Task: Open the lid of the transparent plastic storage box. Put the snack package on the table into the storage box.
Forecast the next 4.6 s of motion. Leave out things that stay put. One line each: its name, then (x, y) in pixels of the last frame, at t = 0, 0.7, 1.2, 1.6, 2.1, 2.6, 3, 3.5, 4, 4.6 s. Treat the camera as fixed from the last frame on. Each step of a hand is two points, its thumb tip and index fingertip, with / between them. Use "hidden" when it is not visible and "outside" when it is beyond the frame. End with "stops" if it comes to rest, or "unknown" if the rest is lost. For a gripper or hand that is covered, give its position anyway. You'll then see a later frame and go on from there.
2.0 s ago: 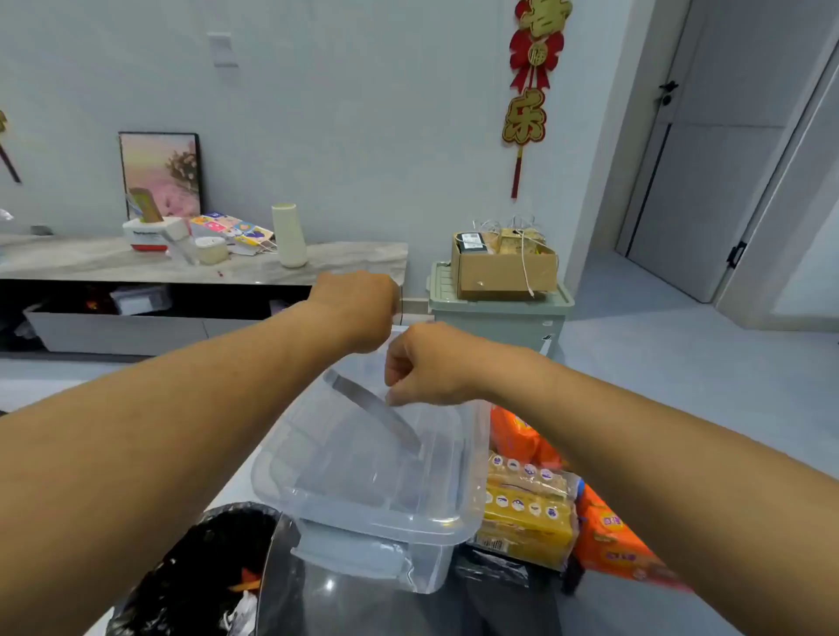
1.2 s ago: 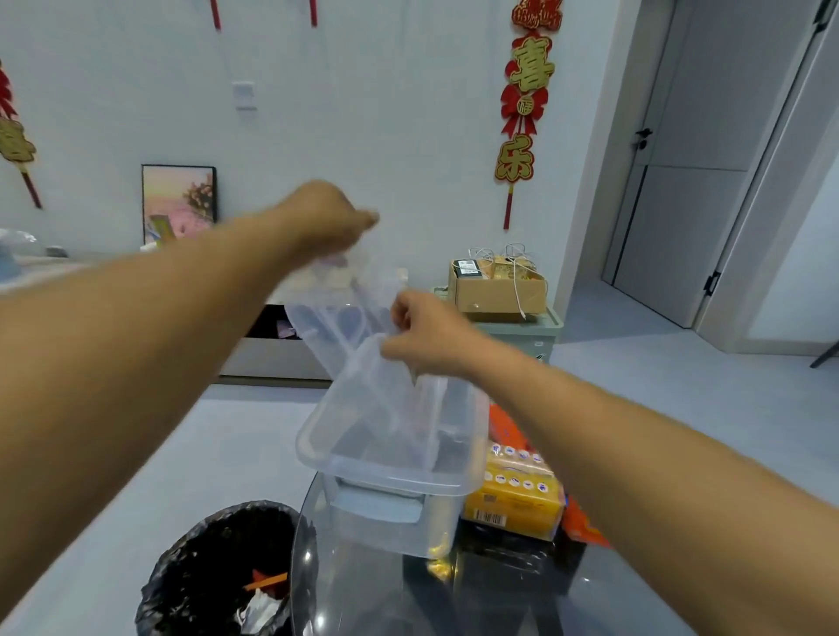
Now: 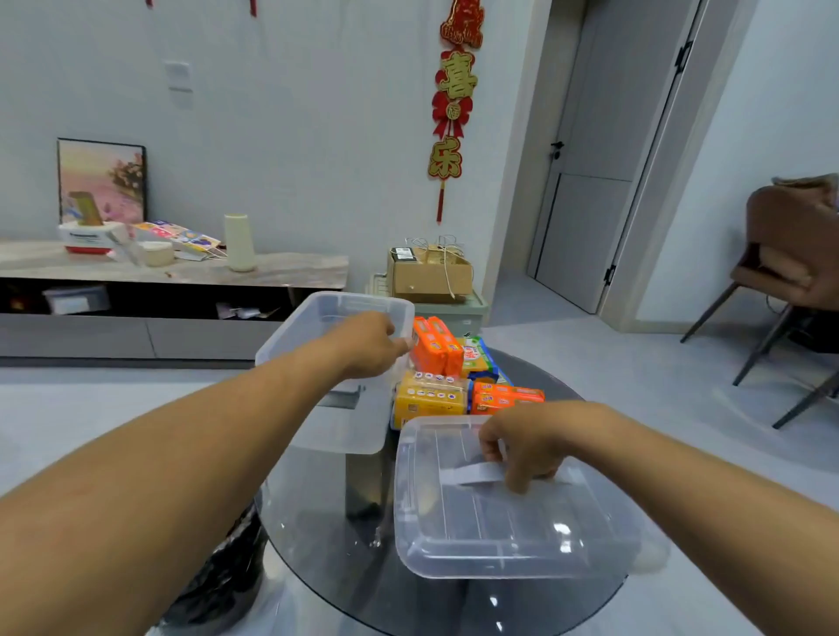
clear plastic lid with handle: (514, 496) (489, 506) (445, 446) stops
clear plastic storage box: (336, 374) (339, 370) (348, 367) (345, 369) (352, 367) (356, 374) (350, 379) (351, 370) stops
slim orange packet: (427, 345) (427, 345) (427, 345) (412, 327) (403, 330) (332, 329) (318, 332) (308, 332) (296, 333) (296, 333)
slim orange packet: (447, 346) (447, 346) (447, 346) (447, 346) (447, 346) (447, 346) (447, 346) (439, 343) (346, 361) (323, 352)
left hand: (414, 337)/(395, 335) (372, 352)/(366, 369) (345, 323)/(346, 302) (333, 333)/(322, 308) (316, 336)/(318, 301) (301, 339)/(309, 292) (311, 338)/(308, 299) (309, 342)/(315, 312) (299, 333)/(309, 310) (304, 345)/(302, 309)
right hand: (519, 488)/(500, 468) (470, 480)/(461, 462) (401, 334)/(437, 304) (400, 354)/(429, 321) (415, 350)/(430, 339) (341, 325)/(355, 330) (338, 342)/(340, 349) (432, 332)/(445, 324) (350, 346)/(356, 356) (455, 332)/(473, 323)

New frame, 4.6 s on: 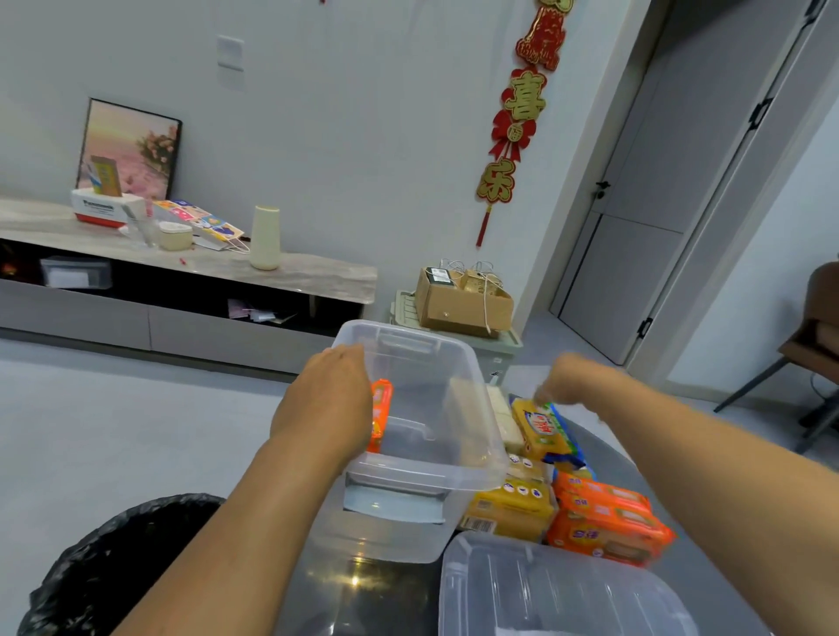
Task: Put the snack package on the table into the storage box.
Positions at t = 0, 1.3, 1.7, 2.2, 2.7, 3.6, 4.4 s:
yellow packet with blue ends: (543, 430) (398, 416) (408, 420) stops
yellow packet with blue ends: (509, 507) (509, 507) (509, 507) (496, 513) (517, 313) (441, 427) (441, 427)
tan packet with green and blue edges: (524, 468) (524, 468) (524, 468) (524, 468) (524, 468) (524, 468) (462, 367)
left hand: (355, 400)/(357, 348) (367, 407)/(344, 363) (362, 394)/(343, 364) (347, 406)/(346, 372) (352, 413)/(350, 375) (347, 406)/(345, 369) (349, 326)/(366, 364)
right hand: (539, 399)/(558, 389) (403, 425)/(399, 405) (527, 457)/(507, 431) (481, 506)/(466, 456) (500, 278)/(527, 246) (500, 309)/(488, 316) (468, 368)/(480, 356)

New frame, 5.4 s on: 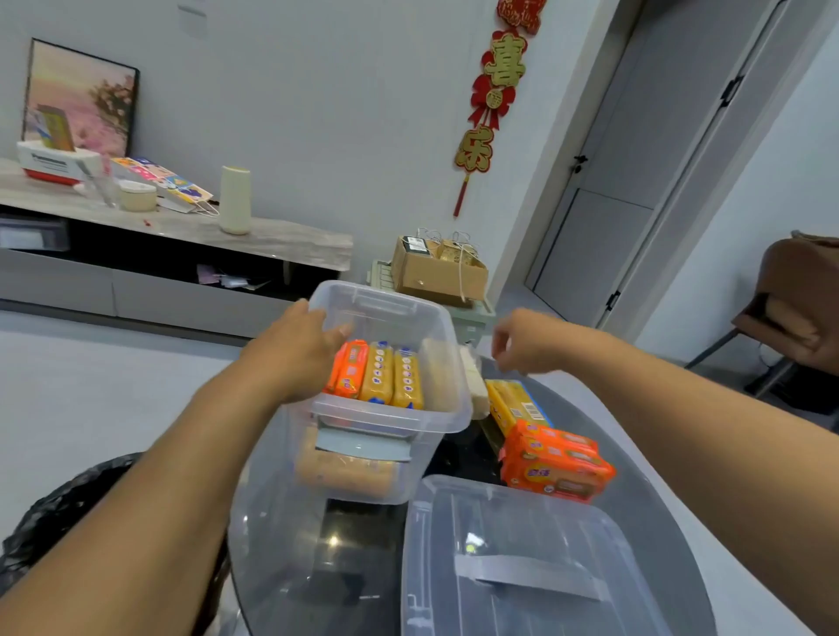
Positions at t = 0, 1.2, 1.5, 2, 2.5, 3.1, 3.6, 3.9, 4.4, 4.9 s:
large orange multipack: (554, 462) (414, 315) (375, 405) (360, 427) (366, 433) stops
yellow packet with blue ends: (516, 405) (516, 405) (516, 405) (516, 405) (531, 411) (400, 323) (386, 375) (381, 372) (380, 379) (380, 385)
left hand: (338, 330)/(338, 321) (345, 277)/(362, 301) (343, 279)/(352, 305) (344, 293)/(337, 335) (355, 328)/(352, 310) (346, 290)/(317, 272) (350, 291)/(326, 281) (349, 292)/(336, 297) (339, 316)/(321, 304) (348, 314)/(329, 300)
right hand: (501, 369)/(500, 362) (401, 331)/(398, 299) (364, 400)/(357, 404) (333, 360)/(337, 376) (506, 436)/(525, 394) (399, 311)/(396, 327) (341, 355)/(349, 362) (354, 377)/(348, 361) (304, 387)/(311, 381) (474, 330)/(497, 315)

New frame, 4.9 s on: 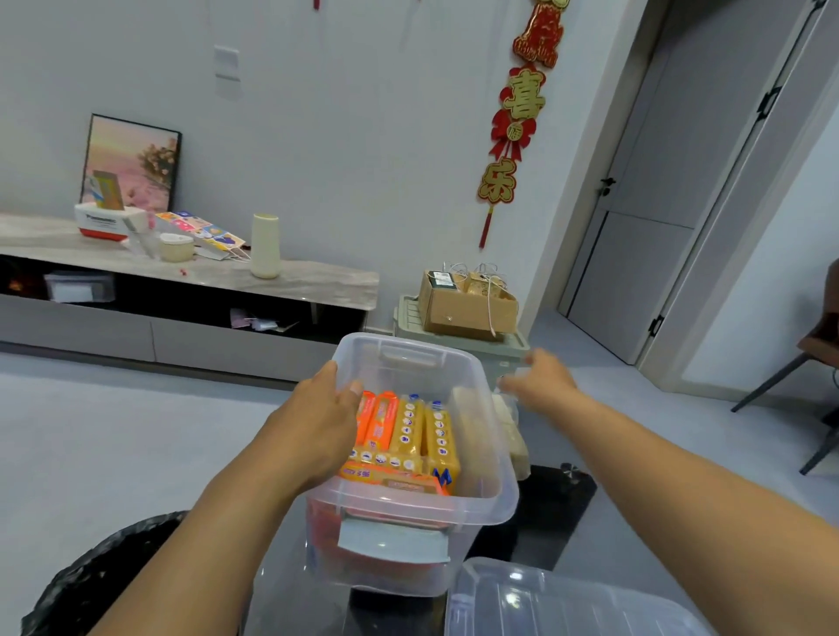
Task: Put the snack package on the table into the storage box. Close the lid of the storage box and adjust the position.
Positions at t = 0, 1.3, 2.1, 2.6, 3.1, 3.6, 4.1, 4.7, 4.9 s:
clear plastic lid with handle: (570, 606) (570, 606) (570, 606) (570, 606) (570, 606) outside outside (494, 372) (474, 386)
clear plastic storage box: (404, 462) (398, 467) (407, 444) (473, 451) (494, 463) (501, 471) stops
cream-colored wrapped pack: (498, 433) (401, 408) (503, 421) stops
left hand: (357, 375)/(338, 357) (344, 347)/(341, 391) (361, 422)/(298, 397) (387, 369)/(378, 354) (406, 412)/(401, 400) (357, 498)/(361, 509) (499, 632)/(490, 575) (417, 350)/(418, 337) (405, 356)/(406, 352)
right hand: (496, 378)/(521, 359) (389, 400)/(392, 353) (521, 363)/(516, 387) (588, 456)/(600, 462) (612, 480)/(586, 424) outside outside/(574, 628) (484, 362)/(459, 345) (460, 374)/(440, 358)

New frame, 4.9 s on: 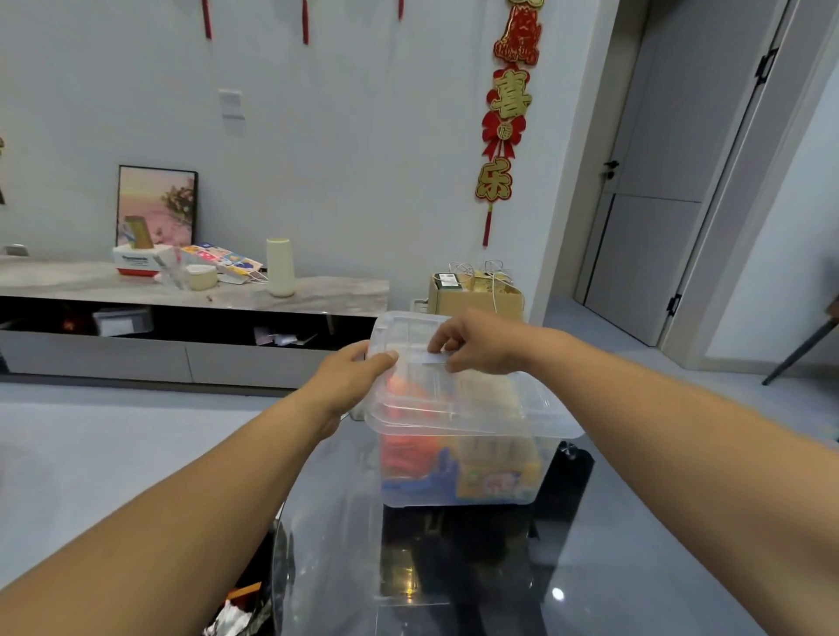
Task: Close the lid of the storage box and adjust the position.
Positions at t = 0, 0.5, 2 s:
clear plastic lid with handle: (465, 376) (460, 389) (505, 393)
clear plastic storage box: (461, 439) (461, 439) (524, 442)
left hand: (395, 353)/(397, 350) (395, 376)/(377, 390) (426, 378)/(446, 372)
right hand: (447, 365)/(430, 353) (440, 381)/(431, 365) (603, 399)/(596, 418)

